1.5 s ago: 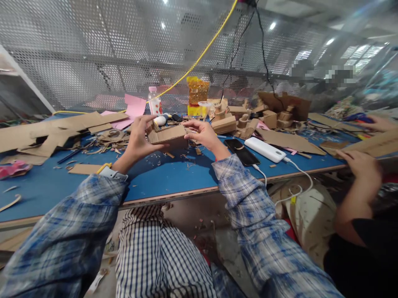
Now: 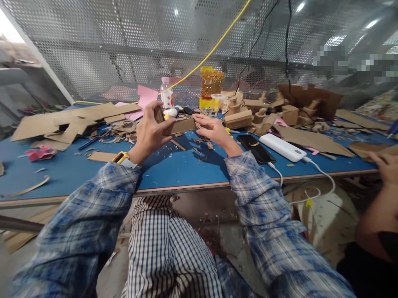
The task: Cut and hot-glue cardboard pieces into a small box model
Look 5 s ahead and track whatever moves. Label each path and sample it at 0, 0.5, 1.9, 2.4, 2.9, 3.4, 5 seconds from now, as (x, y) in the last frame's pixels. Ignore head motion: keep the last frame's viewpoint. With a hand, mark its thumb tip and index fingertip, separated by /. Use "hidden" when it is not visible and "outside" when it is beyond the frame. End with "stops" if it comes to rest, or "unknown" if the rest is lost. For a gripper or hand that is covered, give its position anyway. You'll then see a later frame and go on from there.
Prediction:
left hand: (176, 136)/(172, 120) (179, 135)/(170, 121) (172, 133)/(169, 121) (170, 132)/(168, 120) (169, 132)/(168, 120) (169, 133)/(171, 121) (183, 133)/(173, 116)
right hand: (195, 133)/(188, 120) (195, 133)/(185, 120) (204, 113)/(199, 116) (206, 110)/(211, 122) (205, 110)/(210, 118) (197, 118)/(206, 124) unknown

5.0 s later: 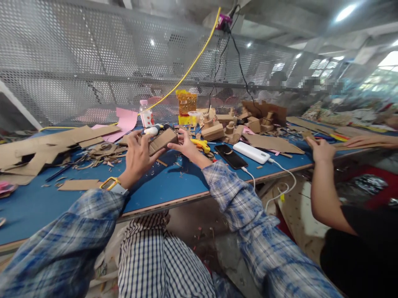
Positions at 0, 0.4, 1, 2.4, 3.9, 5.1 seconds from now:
brown cardboard box model: (159, 142) (171, 137) (163, 156) (164, 153) (170, 136) (176, 130)
left hand: (165, 149)/(154, 135) (169, 153)/(158, 133) (168, 163)/(163, 133) (168, 159)/(167, 137) (157, 144)/(157, 147) (178, 149)/(180, 136)

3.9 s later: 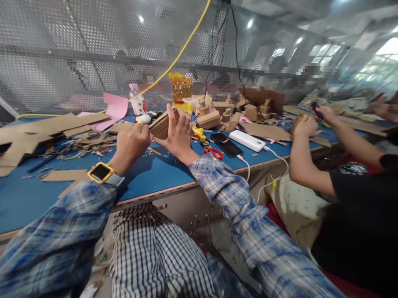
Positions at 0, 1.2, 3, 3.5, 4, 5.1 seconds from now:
brown cardboard box model: (163, 124) (170, 118) (157, 126) (166, 129) (169, 135) (158, 132)
left hand: (150, 134)/(150, 136) (172, 138)/(174, 125) (158, 135)/(155, 129) (158, 131)/(145, 117) (163, 126)/(157, 118) (145, 128)/(140, 125)
right hand: (152, 135)/(168, 104) (174, 123)/(178, 119) (171, 128)/(170, 121) (178, 129)/(176, 126) (178, 130)/(173, 125) (198, 130)/(205, 128)

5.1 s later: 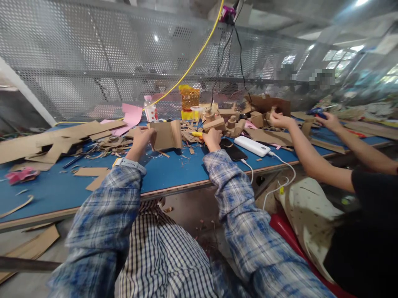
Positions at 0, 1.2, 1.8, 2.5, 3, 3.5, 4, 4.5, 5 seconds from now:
brown cardboard box model: (165, 135) hidden (162, 118) (146, 115) (135, 113) (125, 113) (171, 119) (180, 120) (181, 120)
yellow hot glue gun: (198, 134) hidden (205, 113) (200, 127) (196, 134) (193, 133) (200, 136) stops

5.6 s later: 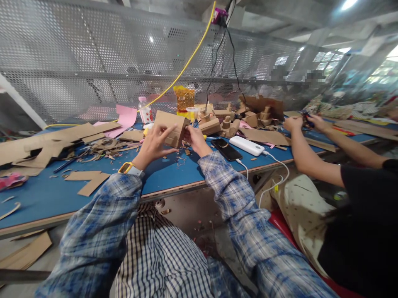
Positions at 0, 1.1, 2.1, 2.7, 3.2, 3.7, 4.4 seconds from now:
brown cardboard box model: (171, 129) (141, 125) (117, 123) (134, 118) (142, 127) stops
red-handled scissors: (198, 154) (198, 154) (198, 154) (201, 161) (199, 154) (209, 142) (222, 158)
left hand: (177, 148)/(176, 125) (127, 120)/(129, 122) (100, 120)/(117, 124) (116, 115)/(121, 116) (134, 118)/(127, 115) (137, 119)/(130, 116) (137, 119)/(131, 116)
right hand: (182, 126)/(185, 129) (199, 128)/(196, 129) (219, 137)/(218, 135) (214, 162)/(220, 161) (203, 156)/(212, 157) (208, 146)/(222, 146) (218, 156)/(230, 163)

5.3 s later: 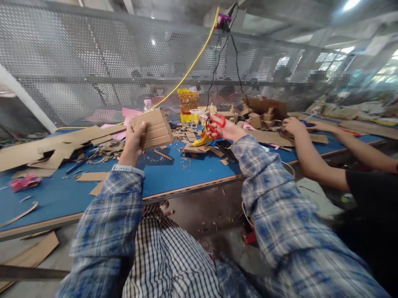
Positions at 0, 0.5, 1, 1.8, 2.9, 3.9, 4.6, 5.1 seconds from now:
brown cardboard box model: (152, 129) (154, 129) (159, 131) (158, 131) (153, 128) (154, 129) (160, 128) (161, 128)
yellow hot glue gun: (203, 140) (204, 141) (203, 144) (197, 142) (194, 138) (199, 134) stops
red-handled scissors: (213, 125) (217, 125) (221, 140) (218, 153) (199, 129) (222, 124) (187, 144) (190, 145)
left hand: (146, 123)/(139, 120) (146, 122)/(140, 119) (149, 121)/(149, 122) (145, 120)/(148, 120) (140, 119)/(144, 120) (141, 118)/(142, 120) (149, 123)/(148, 118) (150, 125)/(151, 120)
right hand: (211, 115)/(207, 131) (211, 121)/(222, 124) (211, 138)/(217, 146) (210, 150)/(216, 143) (198, 128)/(203, 125) (214, 121)/(212, 130) (177, 141)/(185, 148) (179, 143)/(187, 149)

